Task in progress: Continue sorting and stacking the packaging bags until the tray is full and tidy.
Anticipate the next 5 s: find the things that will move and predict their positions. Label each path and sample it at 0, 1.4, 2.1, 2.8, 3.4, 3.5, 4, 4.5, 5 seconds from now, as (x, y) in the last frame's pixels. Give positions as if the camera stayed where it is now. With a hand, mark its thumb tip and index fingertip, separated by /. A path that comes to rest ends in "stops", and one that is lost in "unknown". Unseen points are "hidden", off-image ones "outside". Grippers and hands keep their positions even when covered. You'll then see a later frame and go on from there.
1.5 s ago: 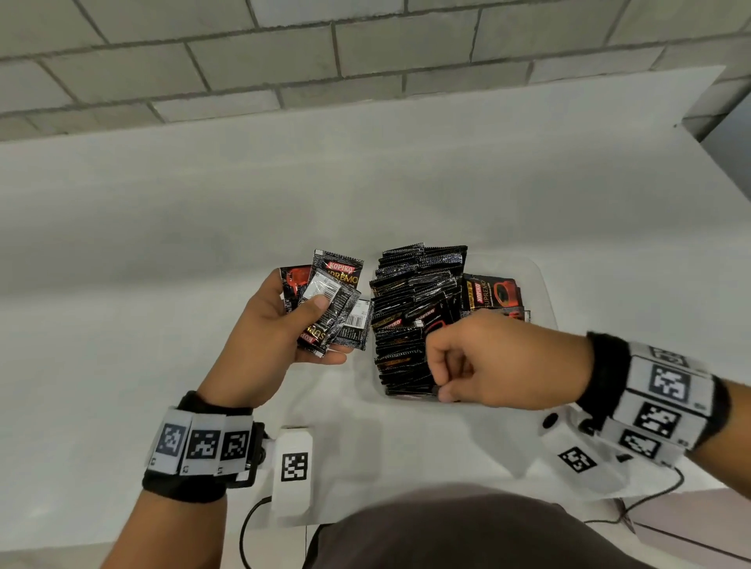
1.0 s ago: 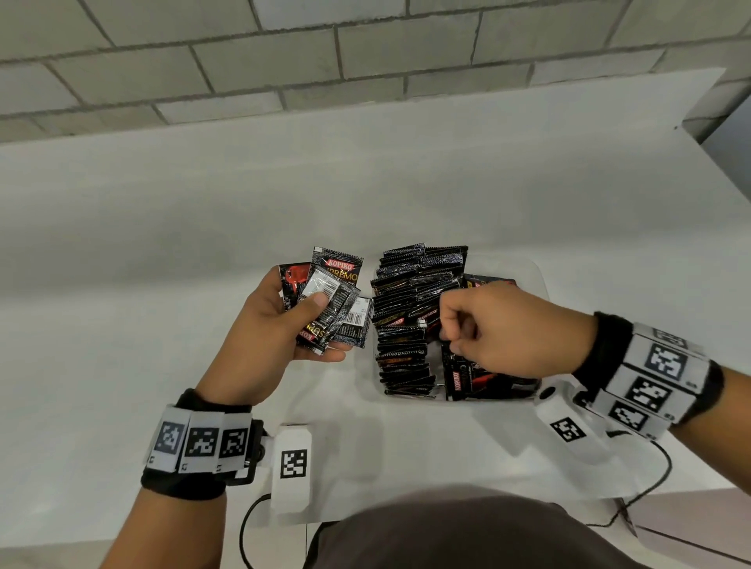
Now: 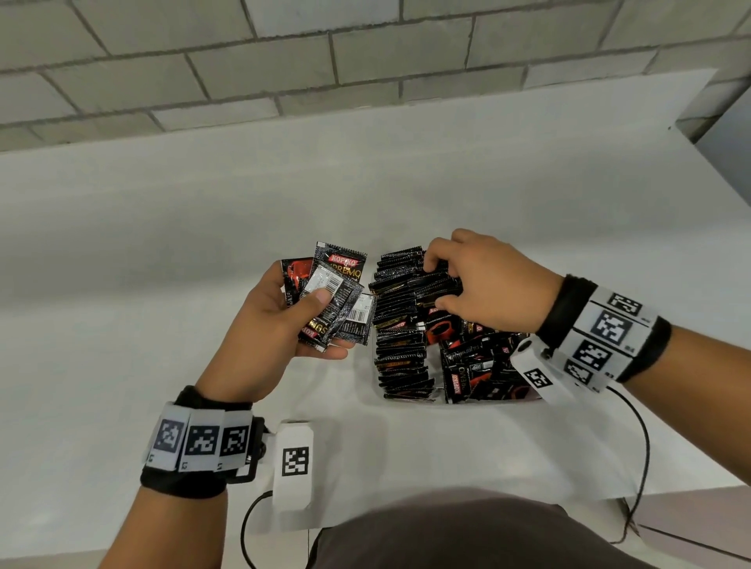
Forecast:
bunch of black coffee sachets: (326, 294) (374, 260) (319, 268) (339, 275) (346, 276) (345, 277) (375, 277) (390, 275) (382, 271)
black Kopiko coffee sachet: (357, 316) (411, 274) (452, 314) (441, 314) (434, 319) hidden hidden hidden hidden
black Kopiko coffee sachet: (329, 303) (373, 275) (324, 282) (345, 290) (351, 291) (352, 292) (404, 287) (445, 225) (429, 293)
black Kopiko coffee sachet: (340, 262) (389, 227) (329, 241) (348, 245) (356, 246) (355, 246) (393, 248) (398, 276) (387, 271)
left hand: (323, 291)/(323, 273) (392, 282)/(381, 245) (342, 277)/(323, 249) (335, 294)/(341, 255) (342, 298)/(347, 257) (342, 298)/(346, 259) (392, 299)/(385, 260) (392, 273)/(396, 253) (410, 295)/(401, 252)
right hand: (435, 302)/(426, 269) (435, 300)/(405, 266) (461, 311)/(467, 297) (441, 318)/(473, 305) (457, 325)/(468, 316) (442, 330)/(460, 308) (412, 274)/(435, 264) (458, 235)/(444, 218) (434, 271)/(425, 235)

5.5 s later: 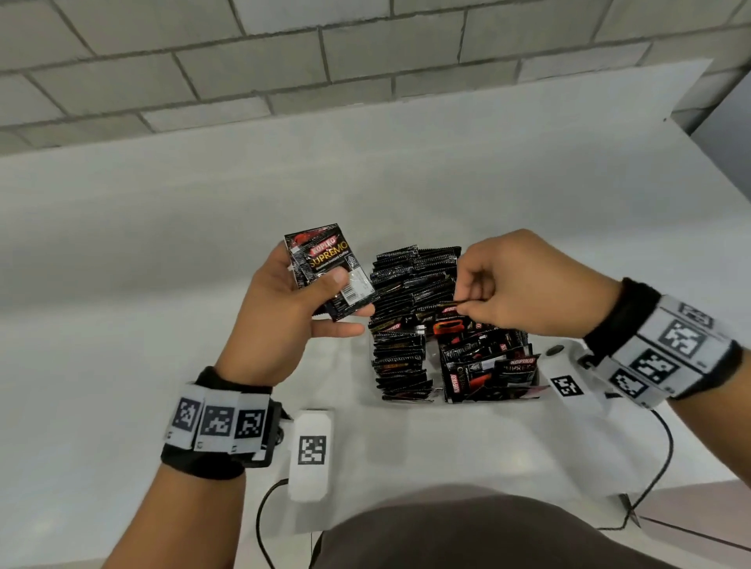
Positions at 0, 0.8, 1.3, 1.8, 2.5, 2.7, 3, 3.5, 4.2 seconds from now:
bunch of black coffee sachets: (327, 270) (362, 284) (358, 280) (339, 273) (349, 278) (352, 279) (350, 273) (354, 274) (399, 296)
black Kopiko coffee sachet: (334, 273) (379, 284) (509, 289) (449, 294) (450, 321) (445, 339) stops
left hand: (344, 273)/(334, 248) (365, 297)/(363, 260) (365, 291)/(370, 261) (342, 289)/(343, 273) (347, 293)/(347, 283) (348, 294)/(350, 283) (349, 292)/(349, 282) (353, 293)/(353, 281) (391, 317)/(379, 295)
right hand: (461, 312)/(460, 307) (443, 299)/(441, 296) (485, 262)/(521, 255) (466, 295)/(460, 298) (457, 303)/(453, 303) (452, 317)/(454, 318) (449, 322)/(450, 311) (441, 331)/(462, 316) (453, 287)/(435, 253)

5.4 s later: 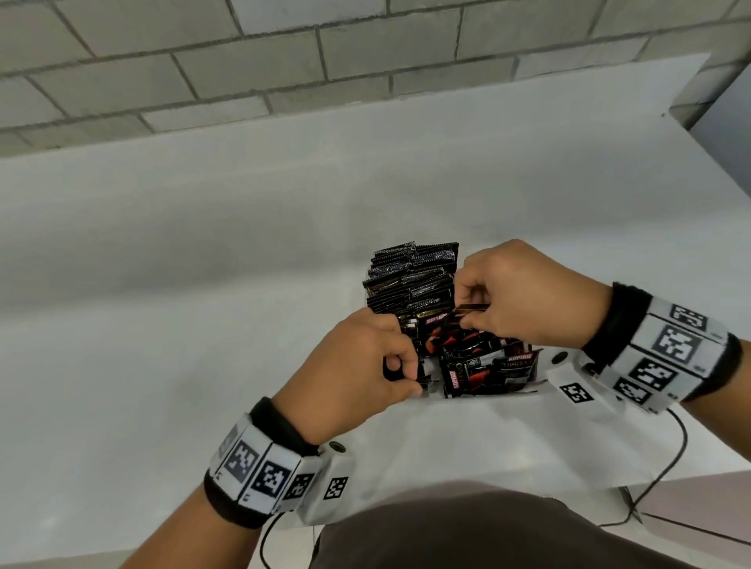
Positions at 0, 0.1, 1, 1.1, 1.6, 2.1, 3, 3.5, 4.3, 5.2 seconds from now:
thick bunch of black coffee sachets: (488, 363) (488, 363) (488, 363) (488, 363) (488, 363) (488, 363) (487, 348) (490, 335) (489, 332) (507, 305)
left hand: (422, 391)/(413, 382) (426, 392)/(417, 384) (417, 380)/(435, 321) (419, 379)/(442, 334) (433, 373)/(425, 355) (421, 374)/(434, 357) (414, 367)/(427, 346) (414, 365)/(423, 344) (411, 363)/(421, 338) (413, 377)/(442, 342)
right hand: (458, 329)/(465, 313) (447, 344)/(447, 322) (456, 366)/(465, 334) (455, 364)/(469, 336) (464, 344)/(467, 341) (463, 290)/(458, 289) (468, 379)/(455, 316) (476, 378)/(454, 333) (486, 378)/(467, 345) (495, 357)/(470, 320)

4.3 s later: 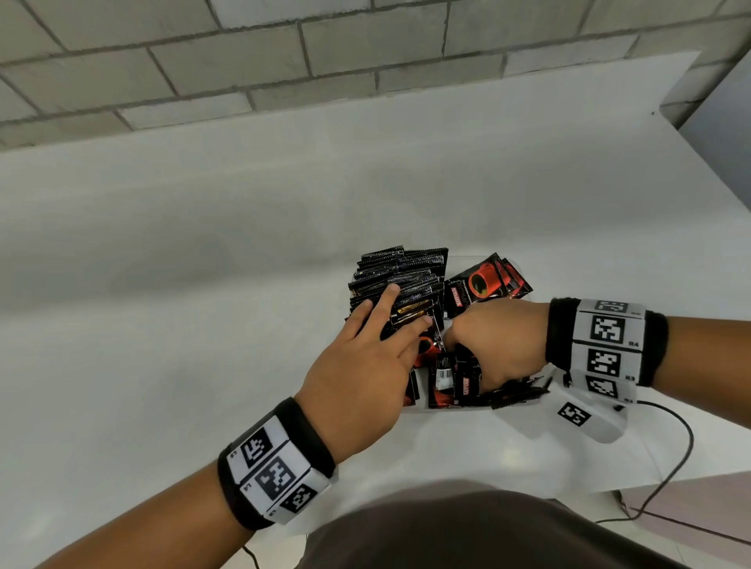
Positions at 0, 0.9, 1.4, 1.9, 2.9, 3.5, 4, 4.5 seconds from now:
thick bunch of black coffee sachets: (472, 340) (481, 319) (510, 255) (464, 234) (431, 261) (343, 236) (300, 263) (299, 281)
black Kopiko coffee sachet: hidden hidden (505, 281) (445, 238) (418, 264) (332, 222) (292, 249) (296, 270)
left hand: (395, 370)/(407, 342) (397, 383)/(428, 348) (451, 366)/(428, 269) (452, 305)/(435, 238) (440, 293)/(430, 253) (359, 246)/(362, 225) (319, 274)/(320, 251) (324, 294)/(321, 268)
right hand: (472, 383)/(453, 349) (478, 365)/(453, 327) (507, 282)/(483, 229) (440, 227)/(440, 222) (464, 209)/(470, 187) (463, 214)/(444, 185) (404, 348)/(403, 245) (408, 323)/(418, 226)

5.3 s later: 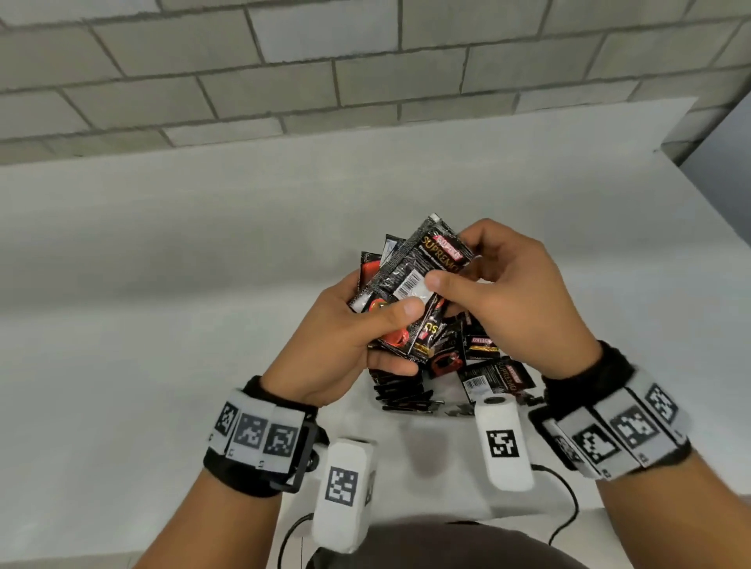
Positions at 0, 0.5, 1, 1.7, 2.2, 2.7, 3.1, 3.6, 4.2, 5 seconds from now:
thick bunch of black coffee sachets: (401, 296) (379, 299) (390, 271) (337, 280) (348, 283) (382, 289) (390, 294) (330, 283) (349, 296) (397, 292)
black Kopiko coffee sachet: (420, 267) (463, 280) (492, 273) (468, 333) (441, 354) (439, 355) (439, 355) hidden hidden hidden
black Kopiko coffee sachet: hidden (375, 296) (397, 273) (335, 280) (346, 283) (378, 288) (430, 283) (452, 344) (437, 368) (440, 372)
black Kopiko coffee sachet: hidden hidden hidden hidden hidden hidden (394, 329) (342, 291) (362, 307) (426, 300)
left hand: (416, 306)/(414, 274) (395, 306)/(392, 276) (409, 288)/(392, 250) (350, 290)/(341, 260) (362, 294)/(353, 264) (395, 301)/(390, 268) (396, 299)/(402, 276) (333, 284)/(333, 261) (351, 304)/(354, 278) (397, 285)/(411, 273)
right hand: (429, 278)/(446, 262) (478, 302)/(486, 267) (493, 275)/(508, 267) (472, 334)/(470, 324) (440, 347)/(471, 333) (425, 277)/(449, 273) (442, 271)/(438, 270) (459, 330)/(459, 320) (437, 361)/(457, 340) (432, 295)/(444, 267)

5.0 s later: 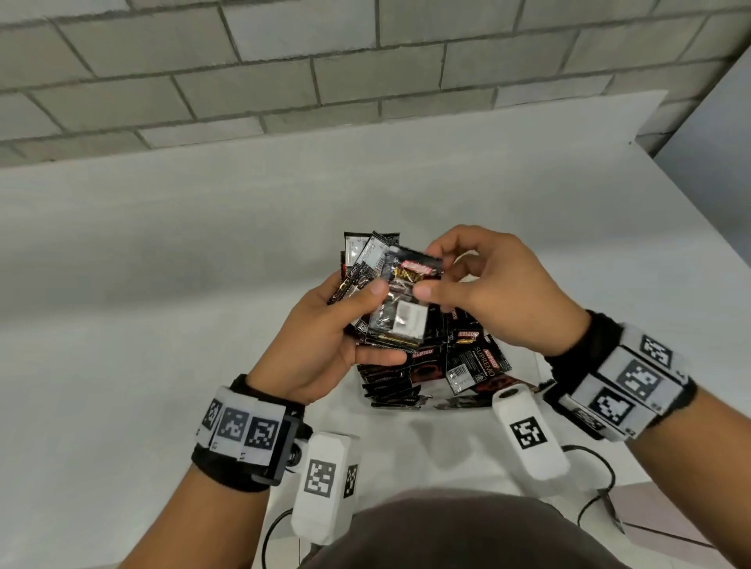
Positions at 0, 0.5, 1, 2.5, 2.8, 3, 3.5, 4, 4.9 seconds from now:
thick bunch of black coffee sachets: (381, 290) (376, 290) (343, 281) (333, 279) (326, 280) (331, 281) (338, 283) (369, 275) (339, 277)
black Kopiko coffee sachet: (410, 297) (490, 264) (442, 330) (425, 372) (425, 372) (425, 372) hidden hidden hidden
black Kopiko coffee sachet: hidden (398, 302) (366, 292) (445, 265) (459, 330) (435, 350) (428, 369) stops
black Kopiko coffee sachet: hidden hidden hidden (342, 306) (336, 306) (345, 309) (347, 311) (381, 310) (439, 310)
left hand: (381, 283)/(395, 270) (380, 295)/(381, 271) (346, 285)/(348, 265) (337, 283)/(342, 262) (329, 284)/(335, 265) (336, 287)/(341, 267) (344, 289)/(348, 269) (366, 278)/(385, 271) (334, 277)/(348, 265)
right hand: (417, 291)/(427, 263) (472, 271)/(491, 258) (452, 327)/(450, 318) (455, 272)/(458, 263) (466, 321)/(477, 302) (455, 342)/(454, 334) (435, 362)/(449, 344) (403, 324)/(413, 303) (457, 306)/(461, 286)

